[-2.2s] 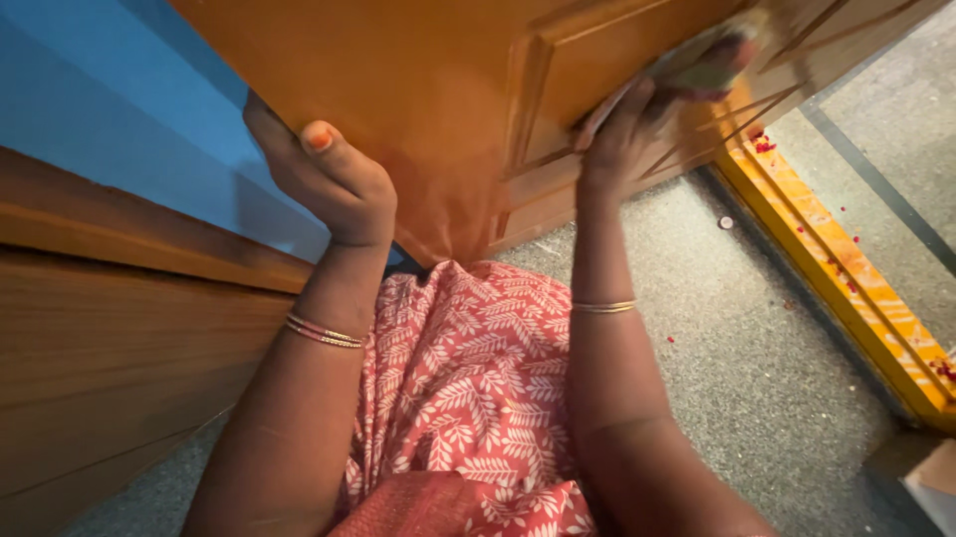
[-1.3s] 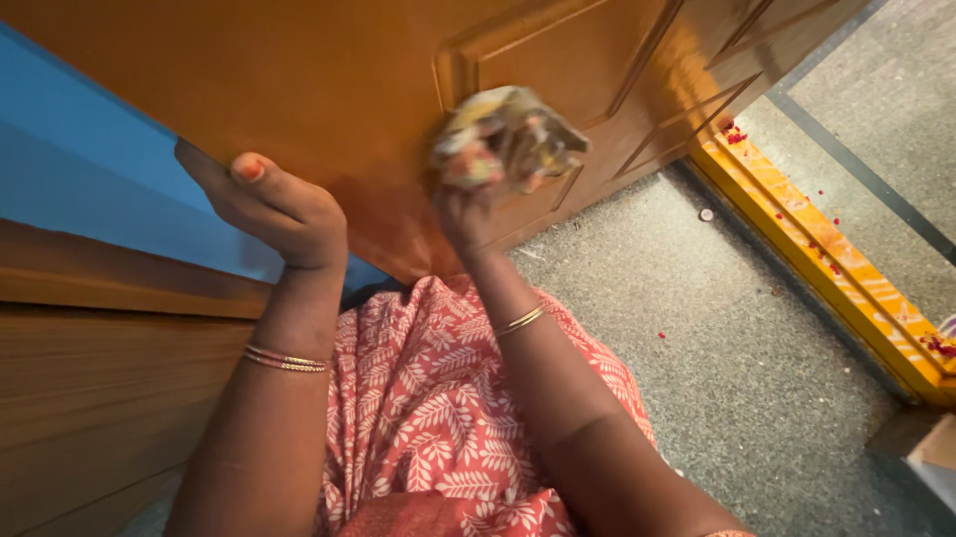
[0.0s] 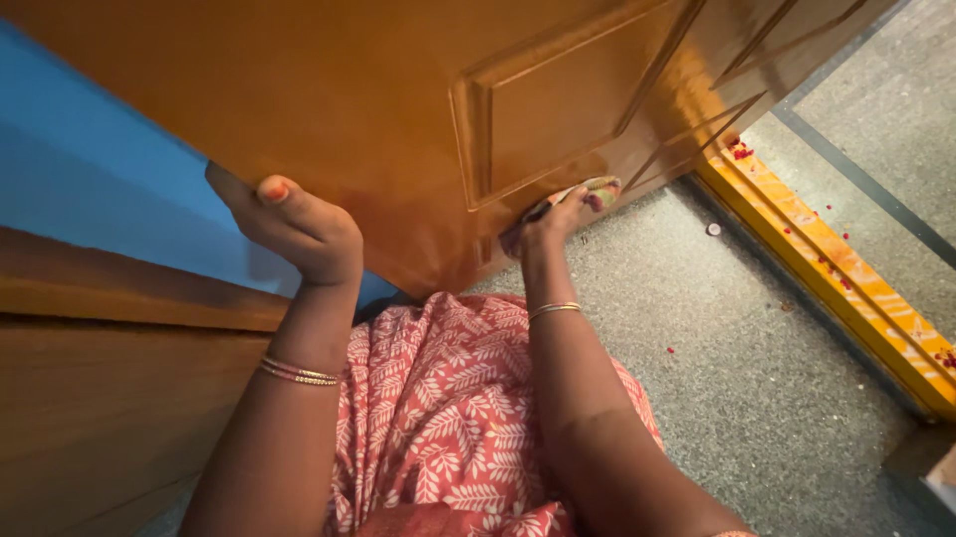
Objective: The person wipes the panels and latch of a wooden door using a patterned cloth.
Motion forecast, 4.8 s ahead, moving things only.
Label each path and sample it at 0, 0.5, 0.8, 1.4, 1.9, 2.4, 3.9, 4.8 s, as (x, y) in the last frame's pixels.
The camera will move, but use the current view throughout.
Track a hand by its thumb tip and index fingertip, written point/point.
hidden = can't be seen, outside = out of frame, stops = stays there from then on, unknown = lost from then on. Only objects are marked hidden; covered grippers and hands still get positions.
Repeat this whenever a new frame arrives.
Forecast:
patterned multicolour cloth: (571, 204) (578, 200) (583, 156) (466, 135) (634, 135) (479, 128) (444, 94) (639, 137)
left hand: (271, 191)/(237, 132) (273, 184)/(219, 124) (270, 183)/(231, 124) (264, 189)/(235, 133) (268, 187)/(232, 121) stops
right hand: (582, 189)/(569, 183) (581, 185)/(576, 180) (550, 158)/(571, 150) (404, 158)/(423, 118) (630, 130)/(613, 116) (413, 173)/(436, 140) (408, 143)/(415, 90) (628, 126)/(644, 116)

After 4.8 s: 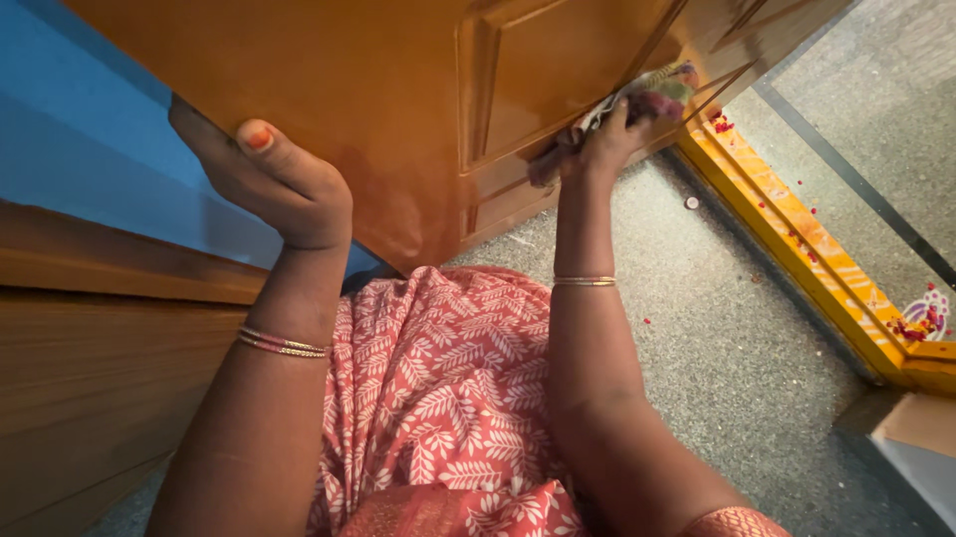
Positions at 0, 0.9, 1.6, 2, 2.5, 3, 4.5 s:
patterned multicolour cloth: (635, 107) (533, 46) (608, 129) (522, 175) (482, 134) (618, 122) (647, 41)
right hand: (626, 95)/(640, 85) (488, 63)/(511, 10) (613, 111)/(614, 116) (550, 153)/(525, 154) (461, 150)/(486, 122) (641, 98)/(605, 99) (643, 58)/(659, 21)

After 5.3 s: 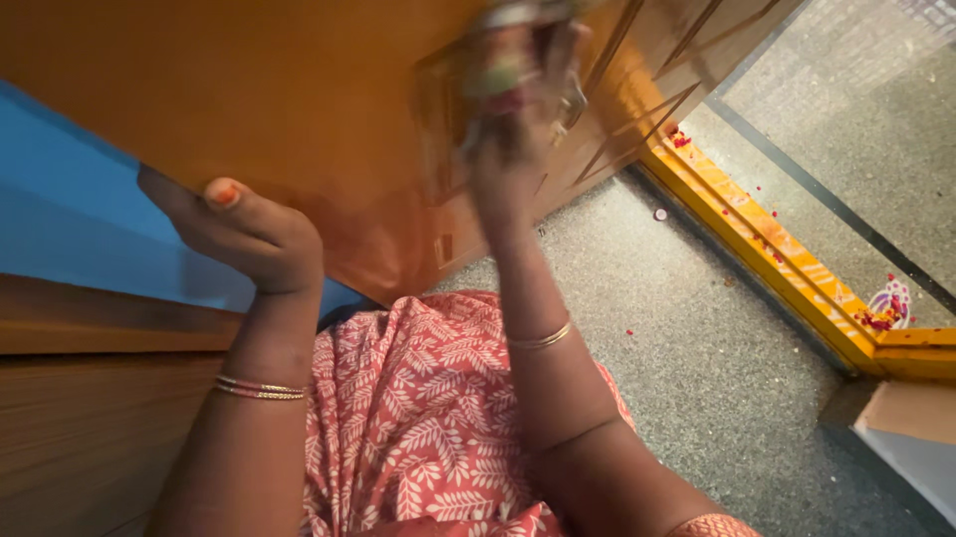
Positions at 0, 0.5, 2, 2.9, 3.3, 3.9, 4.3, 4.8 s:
patterned multicolour cloth: (520, 67) (575, 76) (381, 118) (185, 41) (263, 78) (229, 106) (283, 141) (318, 217)
left hand: (218, 198)/(163, 130) (218, 193)/(164, 128) (226, 192)/(185, 125) (241, 186)/(196, 129) (263, 184)/(221, 134) (299, 217)/(259, 178) (308, 226)/(290, 201) (313, 231)/(289, 197)
right hand: (487, 102)/(497, 70) (530, 93)/(568, 88) (348, 177)/(332, 136) (191, 181)/(67, 92) (262, 140)/(152, 111) (207, 177)/(158, 135) (230, 142)/(204, 97) (270, 211)/(239, 199)

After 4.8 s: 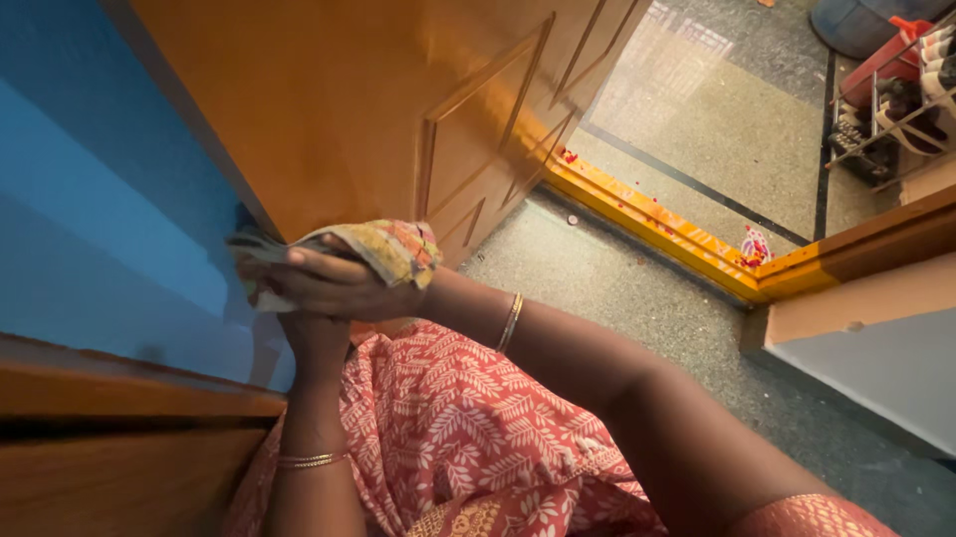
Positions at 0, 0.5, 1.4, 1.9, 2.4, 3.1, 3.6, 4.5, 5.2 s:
patterned multicolour cloth: (344, 257) (426, 137) (416, 177) (466, 166) (421, 124) (515, 105) (466, 37) (525, 107) (423, 176)
left hand: (340, 270)/(312, 248) (343, 269)/(293, 244) (336, 271)/(285, 241) (337, 276)/(276, 247) (336, 273)/(285, 246) (337, 268)/(281, 238) (338, 268)/(288, 238) (368, 258)/(330, 241) (375, 265)/(332, 247)
right hand: (300, 262)/(278, 256) (385, 175)/(407, 128) (385, 227)/(397, 186) (463, 169)/(467, 159) (384, 174)/(396, 129) (513, 97)/(514, 90) (429, 83)/(474, 40) (530, 97)/(512, 93) (397, 216)/(398, 196)

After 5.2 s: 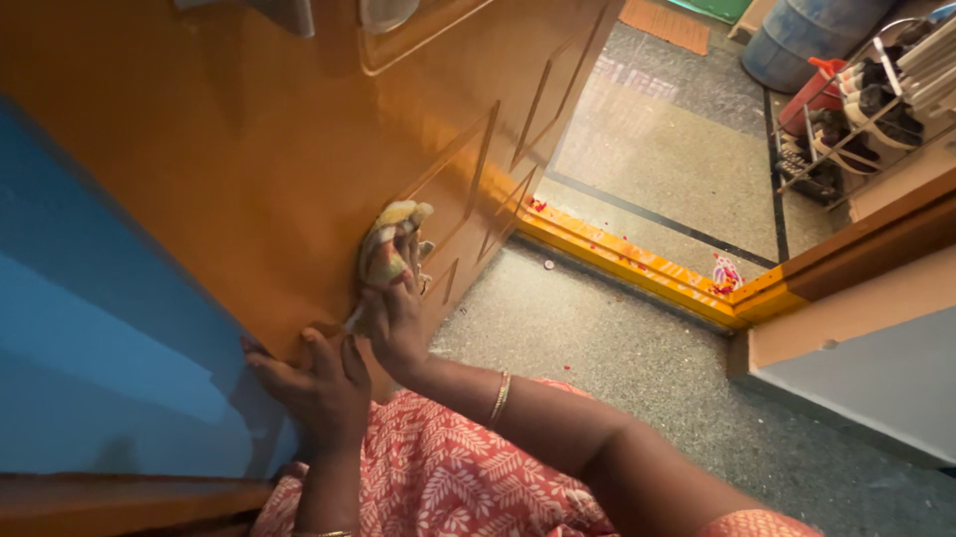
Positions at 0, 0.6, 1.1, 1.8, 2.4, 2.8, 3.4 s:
patterned multicolour cloth: (393, 249) (395, 241) (402, 255) (379, 283) (420, 112) (497, 69) (377, 167)
right hand: (370, 290)/(370, 270) (383, 286)/(376, 259) (394, 283)/(387, 255) (365, 325)/(362, 282) (397, 170)/(416, 105) (480, 96)/(490, 54) (376, 203)/(380, 138)

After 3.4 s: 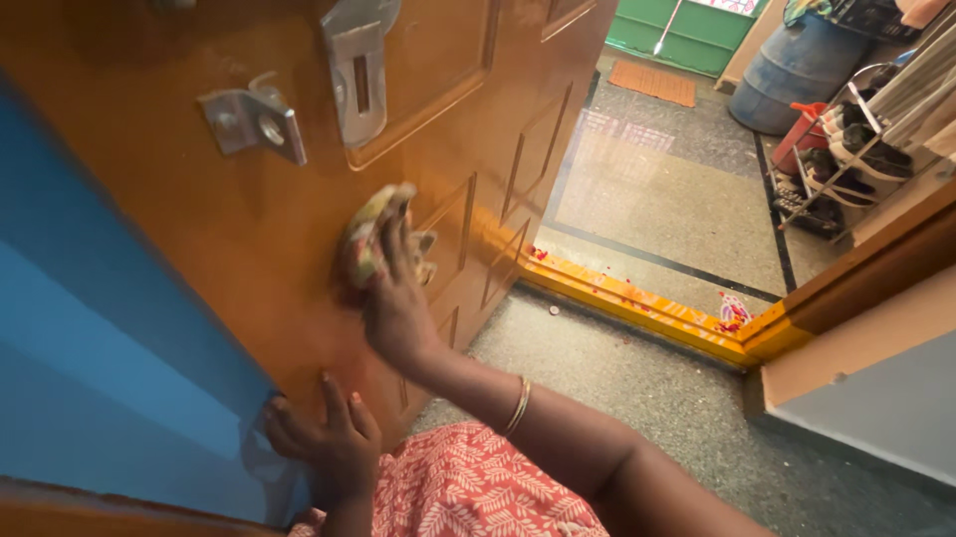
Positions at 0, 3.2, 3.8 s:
patterned multicolour cloth: (381, 239) outside (586, 27)
right hand: (381, 270)/(382, 215) outside (579, 20)/(599, 15)

